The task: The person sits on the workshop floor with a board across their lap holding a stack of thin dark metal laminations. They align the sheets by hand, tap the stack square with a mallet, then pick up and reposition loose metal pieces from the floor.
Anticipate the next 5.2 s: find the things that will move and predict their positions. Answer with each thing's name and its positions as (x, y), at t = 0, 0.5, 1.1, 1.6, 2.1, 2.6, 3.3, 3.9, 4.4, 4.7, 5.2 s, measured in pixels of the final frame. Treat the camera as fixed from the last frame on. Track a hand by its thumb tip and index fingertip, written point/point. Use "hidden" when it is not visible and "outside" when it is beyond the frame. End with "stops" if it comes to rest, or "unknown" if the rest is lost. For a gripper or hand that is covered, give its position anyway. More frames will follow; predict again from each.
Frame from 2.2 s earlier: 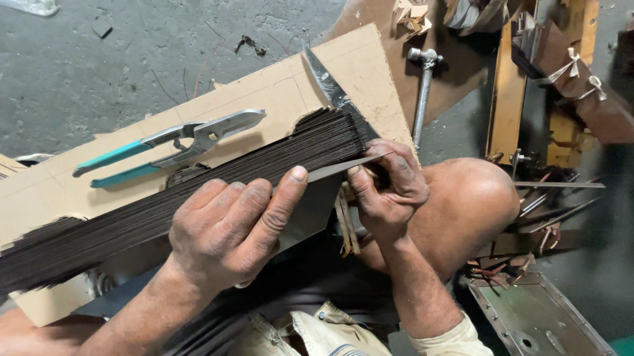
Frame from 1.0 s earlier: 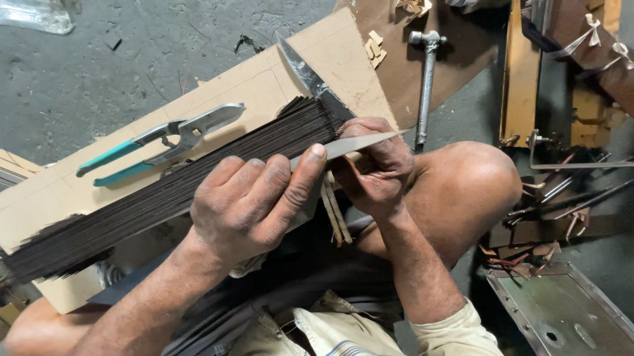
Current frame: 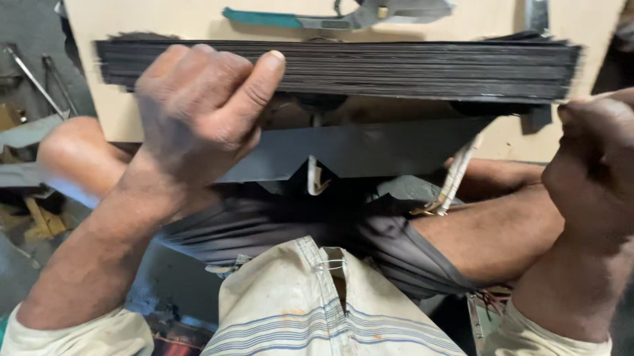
narrow pointed metal lamination strip: (327, 96) (312, 102) (313, 98) (315, 100) hidden hidden hidden hidden hidden hidden hidden
wide notched metal lamination sheet: (332, 148) (332, 148) (332, 148) (332, 148) (319, 144) (308, 132) (247, 108) (187, 63) (193, 61) (192, 55) (184, 52)
left hand: (250, 90)/(277, 69) (270, 96)/(274, 85) (267, 89)/(278, 86) (247, 98)/(269, 88) (293, 187)/(279, 125) (196, 142)/(180, 120) (153, 123)/(90, 92) (161, 96)/(80, 55) (150, 98)/(69, 47) (150, 97)/(80, 48) (127, 101)/(43, 63)
right hand: (573, 134)/(565, 116) (559, 122)/(541, 117) (536, 125)/(519, 106) (509, 121)/(489, 108) (349, 183)/(351, 127) (367, 136)/(381, 122) (219, 108)/(198, 87) (162, 67)/(136, 48) (166, 65)/(149, 49) (167, 69)/(151, 48) (162, 65)/(130, 30)

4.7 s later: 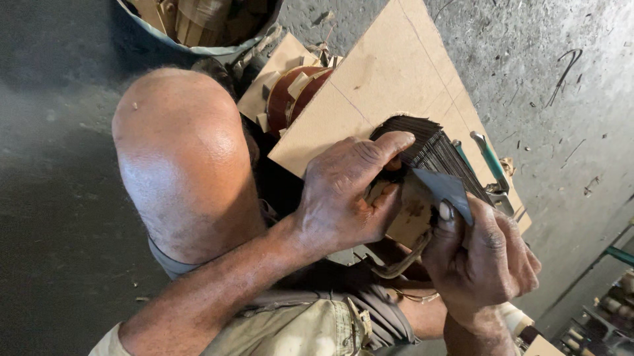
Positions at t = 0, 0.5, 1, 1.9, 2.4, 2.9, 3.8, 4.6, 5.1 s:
wide notched metal lamination sheet: (448, 190) (448, 186) (425, 221) (432, 227) (434, 226) (432, 227) (448, 239) hidden hidden
left hand: (390, 187)/(405, 131) (393, 191)/(380, 124) (401, 178)/(387, 157) (375, 184)/(363, 154) (390, 189)/(375, 154) (400, 194)/(382, 154) (389, 186)/(380, 131) (370, 176)/(385, 180) (384, 154)/(412, 151)
right hand: (456, 208)/(471, 198) (448, 197)/(477, 184) (446, 253)/(473, 257) (466, 268)/(498, 267) (462, 256)/(496, 258) (463, 257)/(479, 254) (465, 268)/(480, 264) (485, 263)/(500, 264) (476, 305)/(479, 306)

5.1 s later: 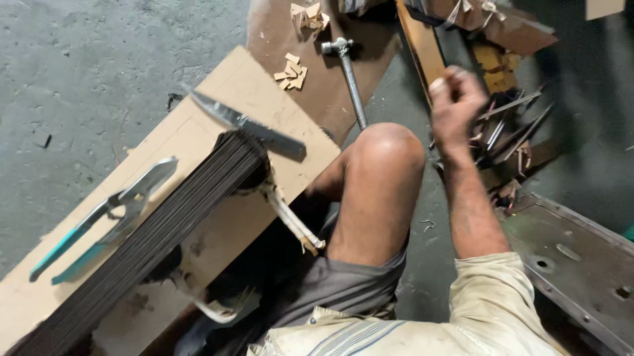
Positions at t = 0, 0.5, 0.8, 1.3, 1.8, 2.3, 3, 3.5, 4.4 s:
metal ball-peen hammer: (352, 84) (350, 67) (351, 95) (448, 166) outside outside outside outside (170, 328)
right hand: (434, 70)/(438, 65) (336, 68)/(354, 43) (332, 89)/(339, 85) (466, 111)/(445, 92) (198, 330)/(215, 297) (175, 319)/(193, 298) outside/(151, 325) (160, 292)/(182, 276) (161, 262)/(181, 248)

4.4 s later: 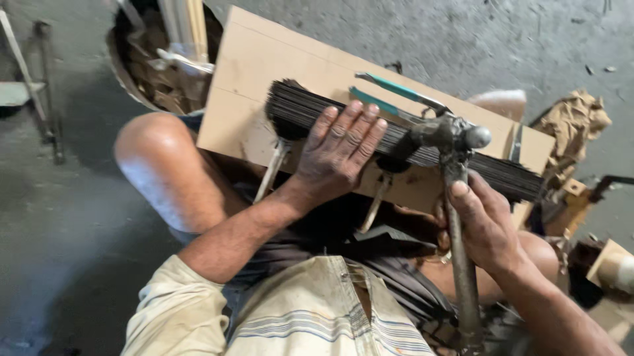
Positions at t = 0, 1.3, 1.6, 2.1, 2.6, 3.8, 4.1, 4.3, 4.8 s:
metal ball-peen hammer: (459, 227) (456, 263) (468, 263) (463, 254) (449, 236) (424, 212) (419, 213) (412, 217) (406, 224)
left hand: (361, 146)/(380, 118) (347, 155)/(378, 125) (344, 153)/(370, 124) (343, 153)/(371, 123) (356, 149)/(379, 121) (317, 140)/(331, 95) (318, 138)/(331, 96) (319, 138)/(332, 96) (320, 135)/(339, 104)
right hand: (474, 193)/(455, 190) (465, 237)/(447, 226) (475, 240)/(452, 225) (465, 222)/(443, 204) (456, 199)/(434, 188) (411, 163)/(396, 160) (403, 166)/(387, 154) (397, 172)/(383, 164) (397, 193)/(381, 182)

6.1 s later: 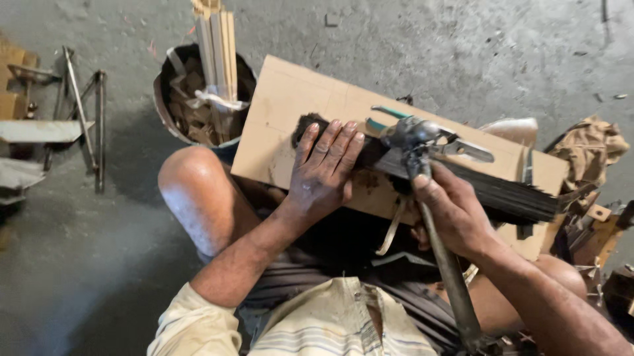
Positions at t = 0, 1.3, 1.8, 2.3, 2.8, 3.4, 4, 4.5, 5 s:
metal ball-peen hammer: (438, 232) (484, 302) (510, 309) (534, 308) (527, 299) (517, 287) (516, 284) (523, 287) (547, 301)
left hand: (341, 166)/(357, 133) (351, 173)/(342, 140) (350, 173)/(340, 139) (350, 173)/(341, 139) (351, 172)/(343, 139) stops
right hand: (430, 184)/(418, 191) (483, 265)/(466, 240) (521, 271)/(497, 255) (537, 256)/(512, 245) (529, 244)/(506, 240) (526, 234)/(501, 226) (518, 227)/(496, 228) (530, 235)/(506, 223) (546, 233)/(525, 227)

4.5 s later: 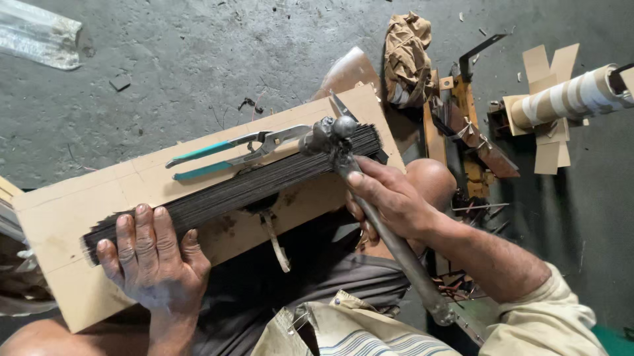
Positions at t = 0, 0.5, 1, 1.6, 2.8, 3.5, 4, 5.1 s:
metal ball-peen hammer: (381, 220) (406, 216) (409, 207) (416, 220) (401, 225) (385, 212) (335, 230) (318, 246)
right hand: (356, 176)/(340, 176) (368, 163)/(358, 167) (384, 158)/(373, 163) (390, 178)/(380, 181) (371, 185)/(356, 179) (356, 170)/(352, 177) (295, 198)/(286, 197) (270, 224)/(260, 217)

